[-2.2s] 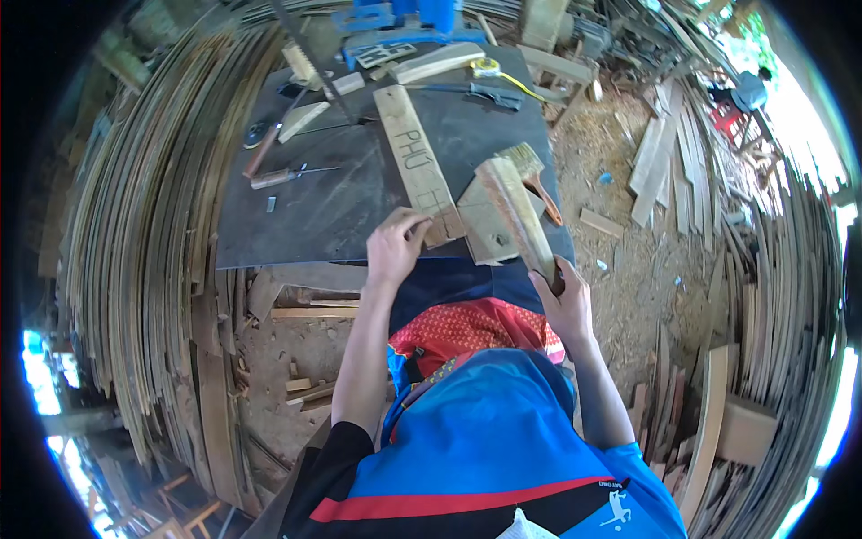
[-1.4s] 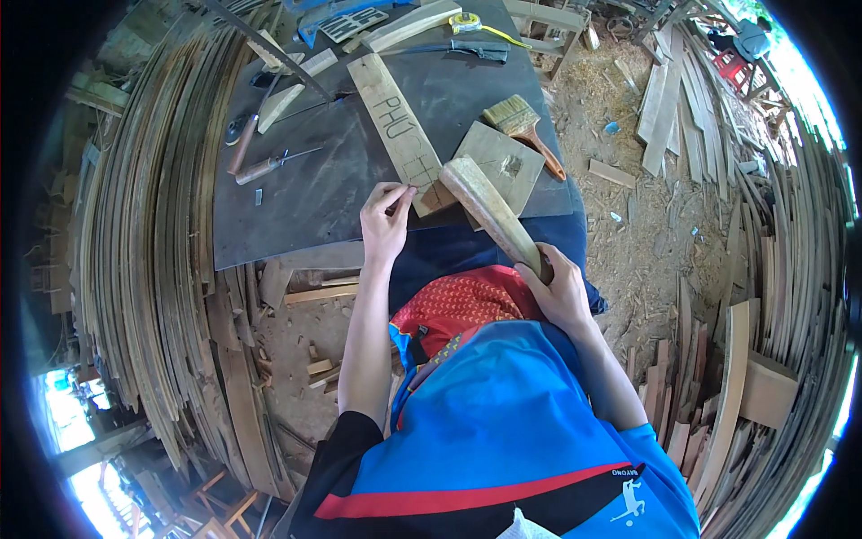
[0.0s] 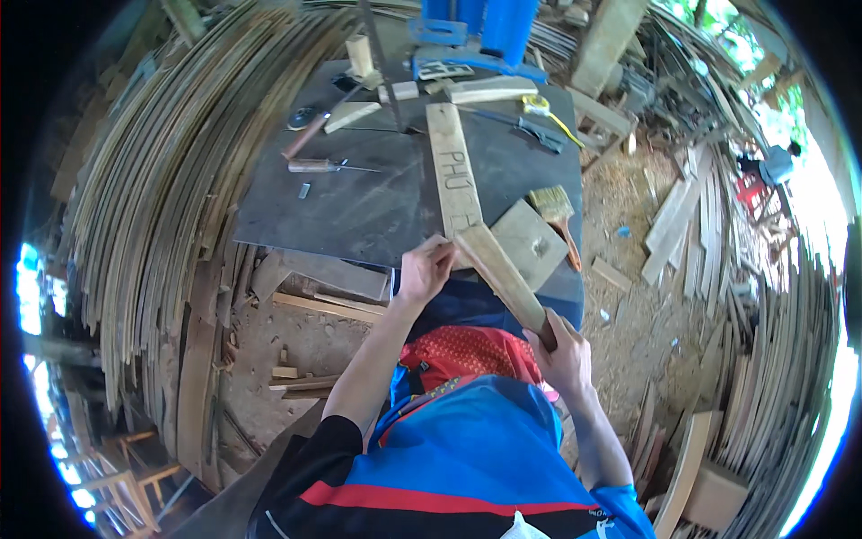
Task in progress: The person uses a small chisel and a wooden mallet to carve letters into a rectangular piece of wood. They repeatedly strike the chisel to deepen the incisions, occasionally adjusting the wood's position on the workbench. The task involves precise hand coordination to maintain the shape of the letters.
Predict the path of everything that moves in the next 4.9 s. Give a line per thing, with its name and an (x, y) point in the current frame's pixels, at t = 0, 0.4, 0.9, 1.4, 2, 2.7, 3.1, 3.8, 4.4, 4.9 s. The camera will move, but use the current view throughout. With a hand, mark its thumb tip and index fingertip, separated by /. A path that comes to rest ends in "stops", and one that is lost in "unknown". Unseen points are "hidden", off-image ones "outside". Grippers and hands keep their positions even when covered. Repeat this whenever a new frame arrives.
wooden mallet club: (504, 279) (511, 262) (500, 261) (507, 260) (524, 271) (522, 276) (519, 274) (520, 272) (518, 273) (514, 258)
small metal chisel: hidden (461, 243) hidden hidden hidden (433, 234) (444, 230) (447, 234) (449, 237) (454, 238)
left hand: (452, 249)/(454, 246) (457, 244)/(457, 240) (457, 243)/(456, 232) (454, 275)/(439, 249) (423, 285)/(426, 252) (425, 239)/(427, 232) (443, 232)/(442, 225) (444, 235)/(443, 229) (446, 237)/(445, 231) (452, 240)/(451, 235)
right hand: (530, 334)/(544, 309) (531, 322)/(548, 297) (530, 316)/(545, 294) (526, 313)/(544, 291) (537, 324)/(548, 311) (530, 324)/(541, 313) (529, 324)/(541, 313) (530, 324)/(541, 312) (528, 324)/(540, 313) (531, 330)/(551, 305)

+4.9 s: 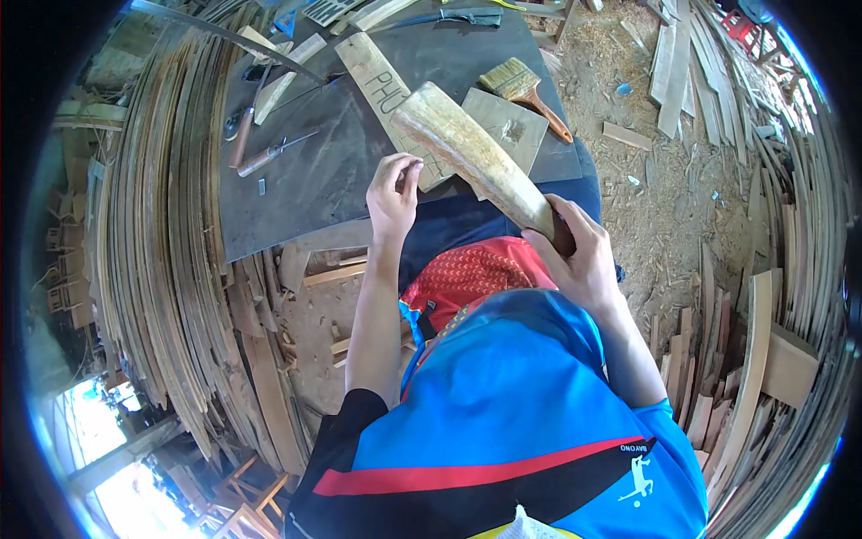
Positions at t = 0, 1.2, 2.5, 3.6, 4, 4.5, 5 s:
wooden mallet club: (478, 159) (462, 182) (513, 149) (513, 171) stops
left hand: (419, 164)/(416, 160) (399, 172)/(403, 157) (435, 175)/(423, 165) (413, 161)/(414, 157) stops
right hand: (529, 234)/(544, 198) (513, 234)/(525, 202) (546, 207)/(562, 183) (539, 228)/(555, 200) stops

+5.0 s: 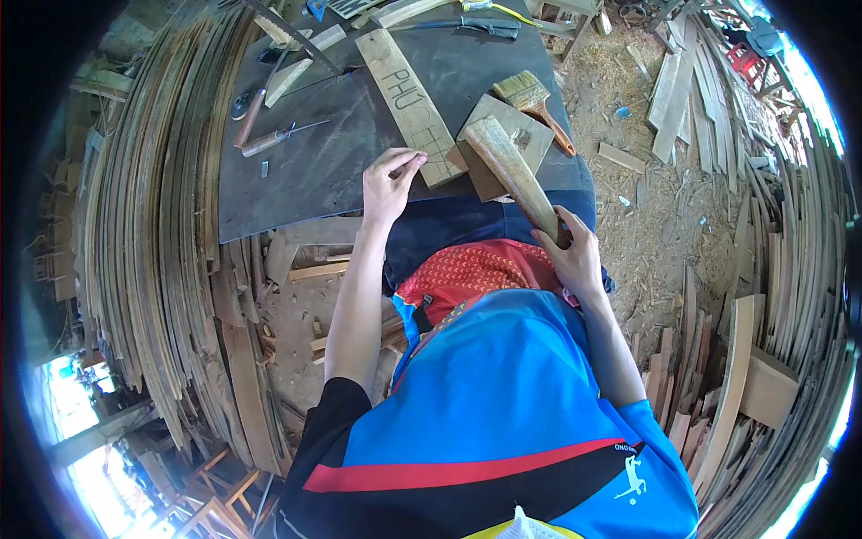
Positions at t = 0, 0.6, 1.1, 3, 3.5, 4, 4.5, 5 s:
wooden mallet club: (515, 175) (513, 175) (516, 175) (502, 168) (531, 164) (527, 167) stops
right hand: (536, 232)/(553, 207) (535, 233)/(552, 207) (535, 233)/(553, 208) (533, 219)/(552, 216) (549, 212)/(558, 222) (544, 214)/(553, 221) (543, 215)/(552, 216) (540, 222)/(555, 213)

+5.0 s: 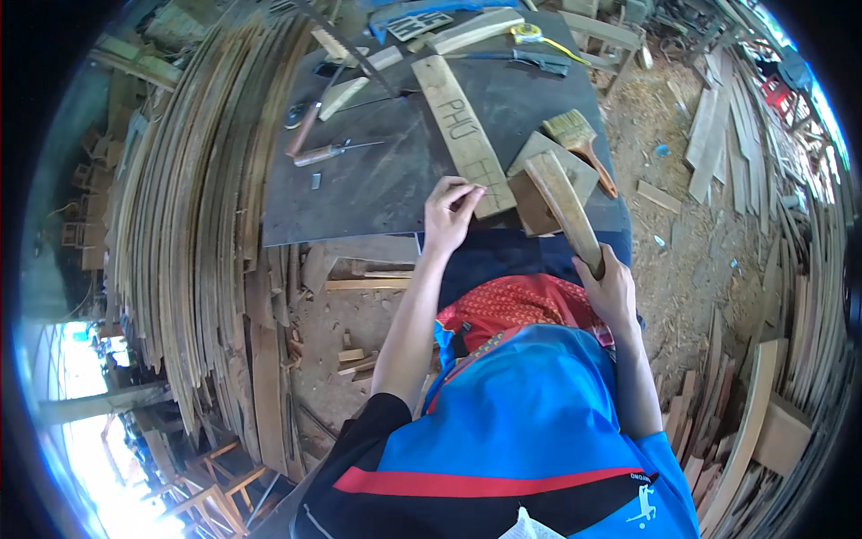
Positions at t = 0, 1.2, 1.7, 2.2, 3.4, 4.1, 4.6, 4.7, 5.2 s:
wooden mallet club: (564, 209) (563, 205) (563, 205) (563, 205) (549, 183) (550, 184) (531, 211) (528, 222) (535, 228)

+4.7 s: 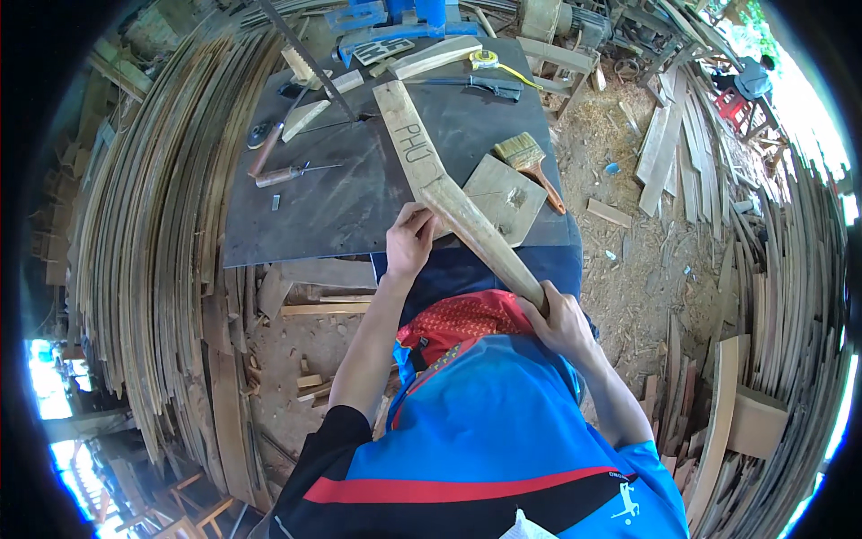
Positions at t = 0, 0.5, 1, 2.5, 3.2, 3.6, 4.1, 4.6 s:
wooden mallet club: (482, 240) (489, 246) (501, 230) (485, 244) (512, 234) (503, 248) (494, 226) (487, 245)
right hand: (520, 304)/(541, 302) (529, 307)/(550, 303) (530, 307)/(555, 304) (522, 312)/(541, 303) (534, 304)/(547, 312) (527, 313)/(542, 320) (526, 307)/(545, 308) (521, 310)/(541, 310)

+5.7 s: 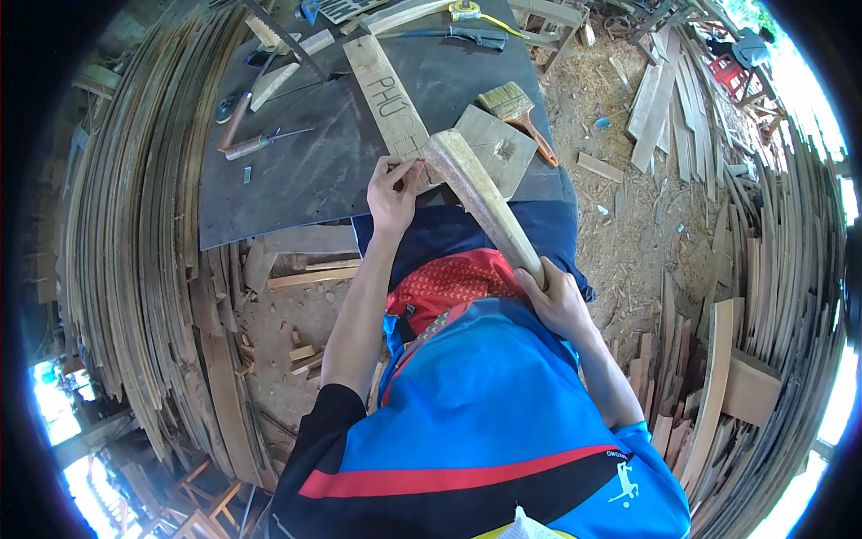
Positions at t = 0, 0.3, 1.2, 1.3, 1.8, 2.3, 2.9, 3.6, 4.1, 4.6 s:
wooden mallet club: (486, 203) (481, 203) (472, 206) (482, 203) (494, 198) (484, 200) (483, 193) (509, 192) (484, 189) (476, 201)
right hand: (517, 272)/(534, 281) (515, 272)/(533, 279) (515, 271)/(539, 265) (516, 271)/(536, 271) (524, 267)/(537, 277) (517, 273)/(535, 278) (525, 262)/(548, 258) (533, 263)/(547, 273) (519, 266)/(540, 271) (519, 269)/(547, 264)

